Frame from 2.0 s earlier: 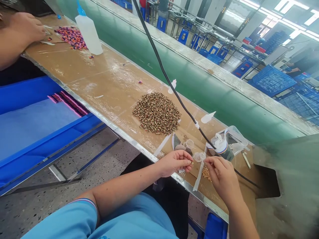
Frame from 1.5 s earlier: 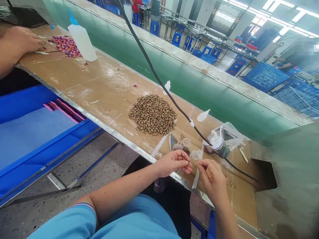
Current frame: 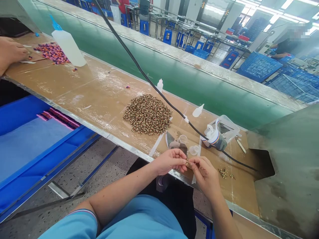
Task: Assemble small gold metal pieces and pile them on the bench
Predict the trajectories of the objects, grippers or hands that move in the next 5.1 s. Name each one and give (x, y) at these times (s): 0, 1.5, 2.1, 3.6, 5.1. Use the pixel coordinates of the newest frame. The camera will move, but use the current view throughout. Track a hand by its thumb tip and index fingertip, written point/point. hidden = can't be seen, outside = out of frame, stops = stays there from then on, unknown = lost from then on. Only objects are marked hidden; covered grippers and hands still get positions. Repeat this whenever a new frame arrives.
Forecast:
left hand: (190, 162)/(184, 159) (188, 167)/(187, 167) (190, 171)/(189, 167) (195, 169)/(191, 168) (194, 165)/(190, 164)
right hand: (192, 163)/(189, 164) (192, 171)/(190, 168) (225, 179)/(223, 180) (196, 170)/(194, 169) (208, 171)/(207, 173)

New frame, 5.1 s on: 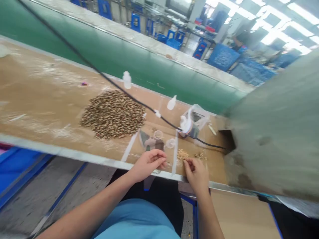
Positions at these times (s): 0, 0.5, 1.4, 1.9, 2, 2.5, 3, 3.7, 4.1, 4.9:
right hand: (184, 159)/(184, 162) (169, 161)/(168, 161) (167, 158)/(164, 158) (167, 159)/(164, 156) (167, 159)/(166, 157) stops

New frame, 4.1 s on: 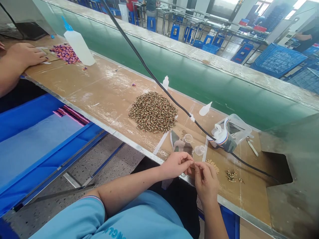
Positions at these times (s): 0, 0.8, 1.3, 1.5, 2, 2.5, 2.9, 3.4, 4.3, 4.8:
thin pin with gold bead: (194, 163) (194, 164) (194, 163) (195, 164) (196, 163) (200, 161) (206, 159) (205, 148) (203, 147) (205, 149)
left hand: (197, 163)/(193, 165) (192, 165)/(193, 168) (192, 165)/(194, 167) (192, 164)/(194, 166) (194, 163)/(194, 166) (163, 136)/(166, 138) (165, 133)/(165, 135) (164, 133)/(164, 137) (163, 133)/(167, 133) (162, 130)/(165, 131)
right hand: (197, 167)/(194, 164) (197, 167)/(194, 166) (196, 168)/(195, 166) (195, 167)/(195, 166) (198, 165)/(196, 166) (201, 165)/(202, 164) (207, 161)/(207, 161) (207, 150)/(207, 153) (209, 151)/(206, 154) (209, 150)/(208, 152)

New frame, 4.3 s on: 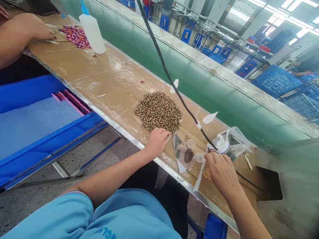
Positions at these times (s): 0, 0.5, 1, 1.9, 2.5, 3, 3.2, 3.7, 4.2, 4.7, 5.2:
thin pin with gold bead: (204, 155) (207, 157) (196, 164) (189, 163) hidden hidden hidden hidden hidden hidden hidden
small gold metal cap: (170, 135) (170, 132) (189, 159) (187, 162) (187, 164) (188, 165) (188, 166) (187, 168) (224, 184) hidden hidden
left hand: (167, 136)/(170, 136) (168, 133)/(171, 133) (191, 160)/(187, 158) (192, 164)/(185, 161) (190, 164)/(184, 161) (191, 167)/(186, 165) (190, 167)/(185, 166) (190, 168)/(185, 167) (190, 171)/(188, 167) stops
right hand: (211, 159)/(207, 162) (211, 159)/(209, 161) (199, 165)/(196, 167) (190, 164)/(188, 166) (189, 168)/(190, 167) (189, 171)/(188, 168) (190, 171)/(188, 168) (189, 173)/(189, 169) (224, 186)/(222, 188) (218, 186)/(215, 186) (217, 184)/(214, 185)

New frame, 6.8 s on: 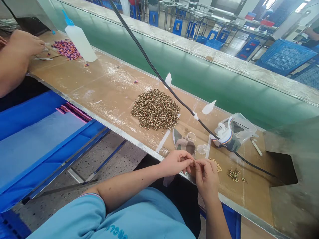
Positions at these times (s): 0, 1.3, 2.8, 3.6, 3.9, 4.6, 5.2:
thin pin with gold bead: (195, 161) (200, 161) (206, 147) (206, 147) (206, 147) (194, 155) (208, 148)
small gold metal cap: hidden hidden (183, 149) (183, 149) (183, 150) (190, 153) (190, 154)
left hand: (196, 162)/(194, 163) (163, 132)/(164, 134) (184, 151)/(182, 149) (184, 152)/(182, 149) (185, 152)/(183, 149) (192, 154)/(189, 153) (193, 156)/(189, 154)
right hand: (197, 163)/(194, 164) (201, 163)/(199, 163) (212, 151)/(207, 150) (211, 151)/(207, 150) (210, 151)/(208, 150) (197, 157)/(195, 159) (212, 148)/(211, 151)

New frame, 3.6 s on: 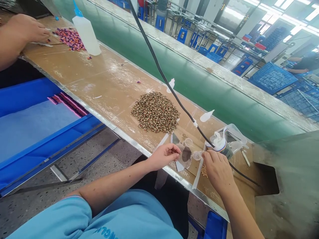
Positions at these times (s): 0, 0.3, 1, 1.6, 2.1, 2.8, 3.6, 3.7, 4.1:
thin pin with gold bead: (201, 154) (202, 154) (190, 161) (204, 155) (203, 154) (189, 160) hidden hidden hidden
small gold metal cap: (180, 154) (181, 155) (187, 158) (187, 159) (187, 159) (186, 158) (186, 162) stops
left hand: (181, 157)/(179, 154) (182, 157)/(180, 154) (189, 159)/(186, 158) (190, 161)/(185, 159) (190, 162)/(185, 159) (188, 159)/(183, 157) (189, 161)/(183, 159) (189, 161)/(184, 159) (191, 163)/(185, 161)
right hand: (206, 158)/(202, 157) (206, 158)/(203, 157) (193, 163)/(191, 165) (207, 156)/(206, 158) (205, 155)/(204, 158) (191, 161)/(189, 163) (190, 164)/(188, 164) (190, 165)/(188, 164) (187, 167)/(186, 167)

